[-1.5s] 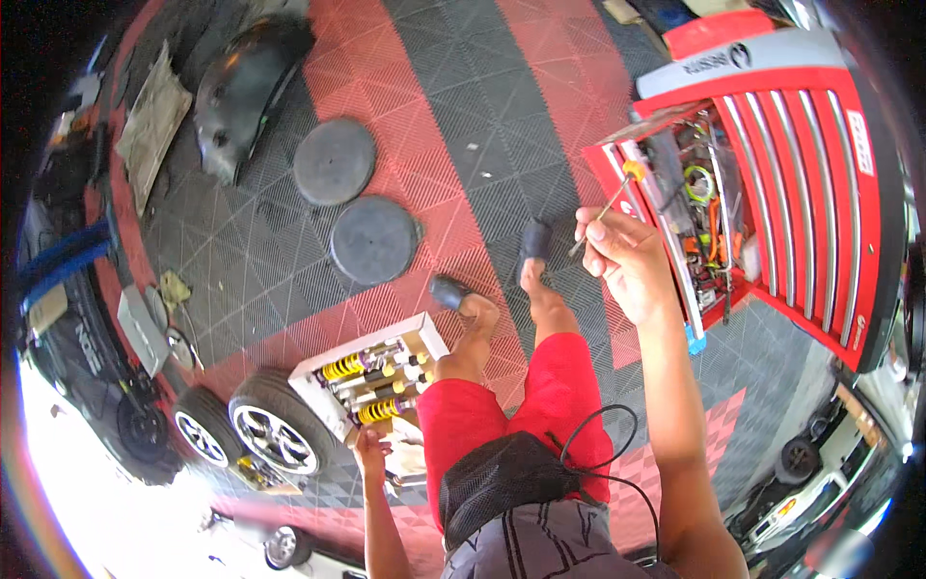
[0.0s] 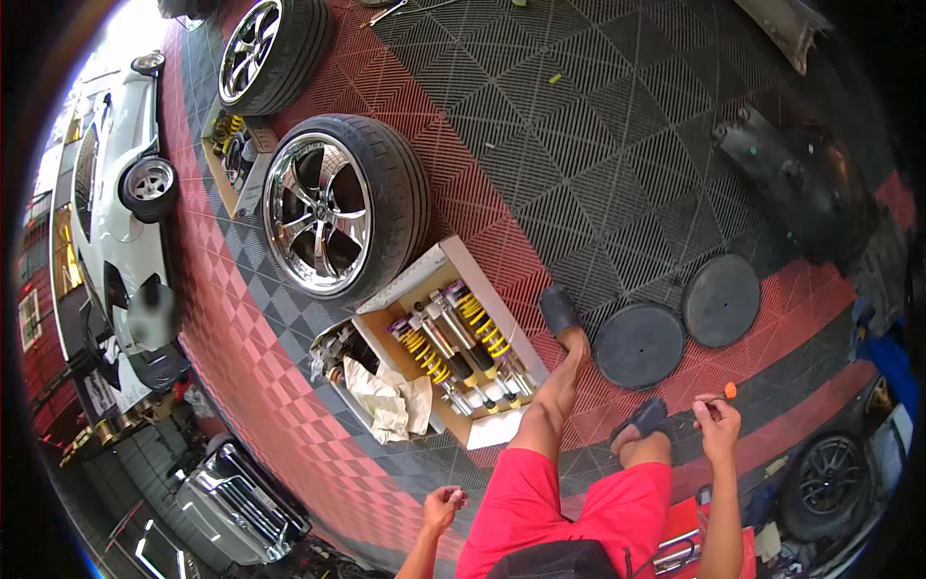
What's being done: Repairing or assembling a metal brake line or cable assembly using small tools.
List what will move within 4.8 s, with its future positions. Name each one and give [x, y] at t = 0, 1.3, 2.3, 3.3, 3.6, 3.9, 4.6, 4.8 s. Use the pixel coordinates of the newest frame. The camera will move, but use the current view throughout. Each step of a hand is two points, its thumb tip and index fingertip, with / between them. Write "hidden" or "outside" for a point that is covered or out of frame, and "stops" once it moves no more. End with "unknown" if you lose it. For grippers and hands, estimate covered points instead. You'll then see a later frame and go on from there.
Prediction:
orange-handled screwdriver: [715, 397] outside outside outside stops
hollow metal fitting nut: [457, 496] hidden outside outside stops
left hand: [456, 487]/[460, 486] [257, 73]/[260, 78] outside outside stops
right hand: [700, 406]/[700, 405] outside outside outside stops

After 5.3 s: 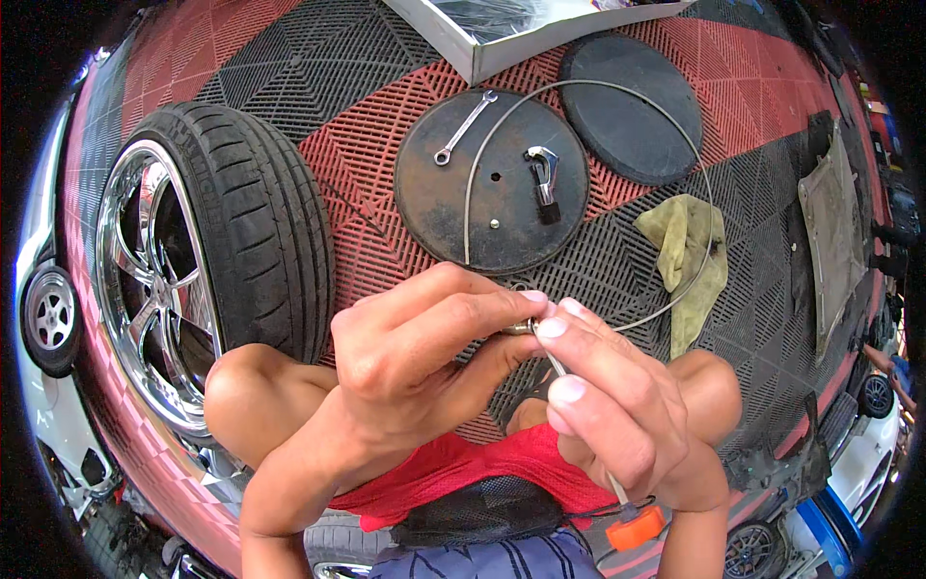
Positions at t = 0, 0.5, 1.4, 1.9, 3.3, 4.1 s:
orange-handled screwdriver: [596, 449] [623, 402] [705, 355] [684, 358] [672, 345] [719, 277]
hollow metal fitting nut: [521, 327] [515, 324] [534, 316] [536, 313] [547, 337] [528, 276]
left hand: [525, 342]/[532, 295] [518, 334]/[519, 302] [554, 337]/[562, 283] [554, 335]/[561, 282] [537, 346]/[552, 323] [533, 284]/[556, 270]
right hand: [548, 394]/[573, 384] [546, 372]/[575, 349] [656, 363]/[683, 312] [623, 368]/[667, 323] [579, 352]/[600, 321] [730, 272]/[706, 236]

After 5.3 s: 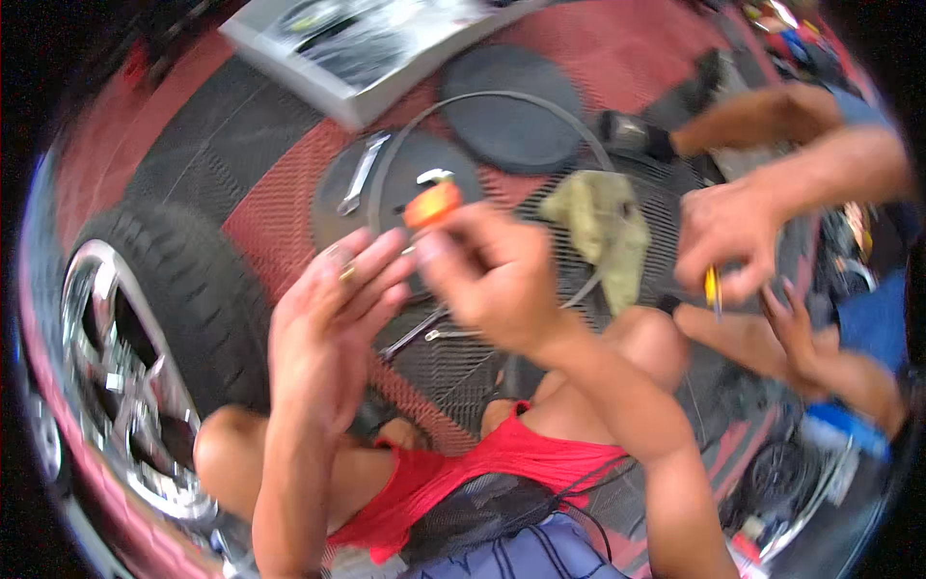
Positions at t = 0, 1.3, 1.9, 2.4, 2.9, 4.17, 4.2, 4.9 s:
orange-handled screwdriver: [428, 213] [339, 282] [493, 216] [461, 229] [470, 230] [517, 190] [513, 194] [514, 200]
hollow metal fitting nut: [346, 274] hidden [410, 278] [424, 279] [427, 286] [350, 272] [350, 271] [387, 268]
small brass ferrule: hidden hidden [474, 256] [449, 271] [456, 266] [512, 238] [509, 238] [484, 252]
left hand: [315, 253]/[357, 237] [326, 280]/[362, 265] [428, 295]/[417, 257] [438, 293]/[426, 257] [437, 298]/[426, 264] [341, 261]/[350, 233] [341, 261]/[351, 232] [360, 265]/[388, 235]
right hand: [424, 246]/[425, 236] [370, 303]/[383, 282] [494, 249]/[469, 254] [464, 258]/[442, 266] [475, 258]/[450, 262] [529, 234]/[506, 230] [528, 236]/[505, 232] [500, 252]/[490, 241]

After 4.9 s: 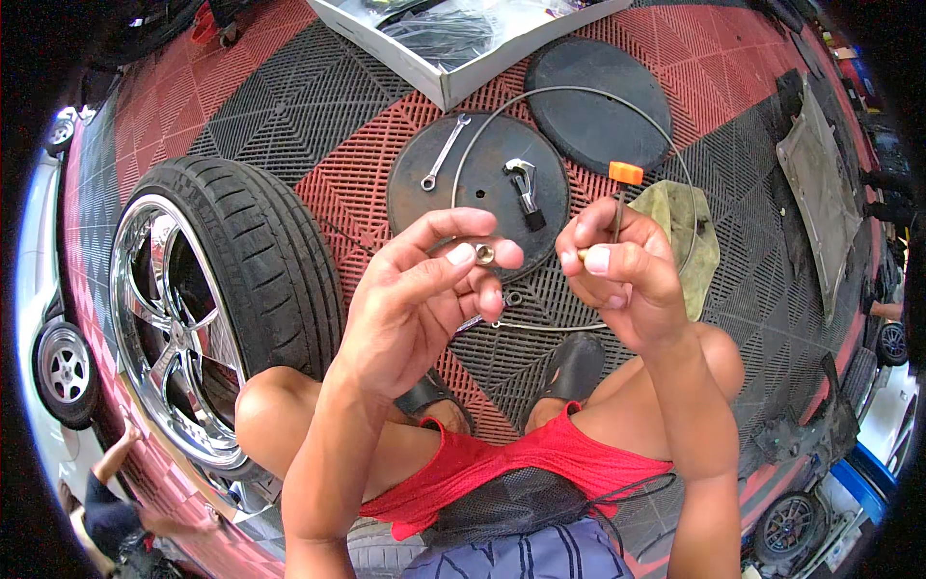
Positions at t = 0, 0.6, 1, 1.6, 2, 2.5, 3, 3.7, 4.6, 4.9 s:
orange-handled screwdriver: [621, 207] [609, 206] [604, 207] [569, 228] [554, 232] [583, 212] [576, 212] [519, 224] hidden hidden
hollow metal fitting nut: [483, 255] [495, 258] [495, 260] [495, 264] [495, 267] [489, 241] [444, 277] hidden [365, 263] [403, 276]
small brass ferrule: [583, 255] [558, 239] [556, 236] [529, 253] [513, 264] [548, 250] [531, 255] hidden hidden [464, 249]
silver hose end fitting: [485, 237] [485, 237] [485, 237] [485, 237] [485, 237] [485, 237] [485, 237] [485, 237] [479, 214] [513, 253]
left hand: [457, 248]/[487, 221] [515, 270]/[498, 242] [512, 275]/[497, 244] [512, 277]/[516, 250] [509, 279]/[499, 243] [493, 251]/[492, 215] [513, 274]/[509, 247] [338, 206]/[353, 184] [417, 238]/[420, 220] [466, 261]/[464, 239]
right hand: [600, 258]/[590, 244] [578, 241]/[557, 224] [573, 235]/[554, 217] [538, 254]/[517, 251] [531, 253]/[517, 259] [570, 245]/[555, 235] [555, 250]/[545, 238] [526, 232]/[533, 231] [485, 222]/[491, 211] [507, 263]/[512, 240]

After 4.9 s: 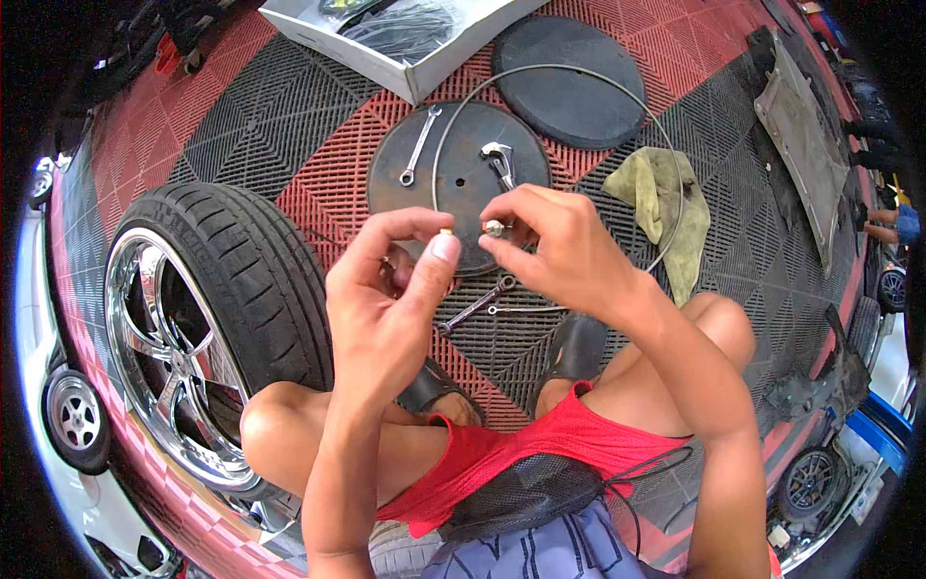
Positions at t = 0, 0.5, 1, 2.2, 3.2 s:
hollow metal fitting nut: [388, 266] [441, 269] [430, 261] hidden hidden
small brass ferrule: [446, 232] [496, 253] [495, 242] [533, 183] [620, 140]
silver hose end fitting: [495, 229] [615, 260] [609, 245] [757, 208] [776, 239]
left hand: [449, 243]/[445, 222] [501, 263]/[494, 236] [498, 253]/[489, 232] [440, 226]/[452, 200] [451, 220]/[434, 222]
right hand: [494, 243]/[496, 220] [528, 269]/[533, 242] [519, 261]/[514, 223] [547, 198]/[525, 180] [643, 162]/[611, 139]

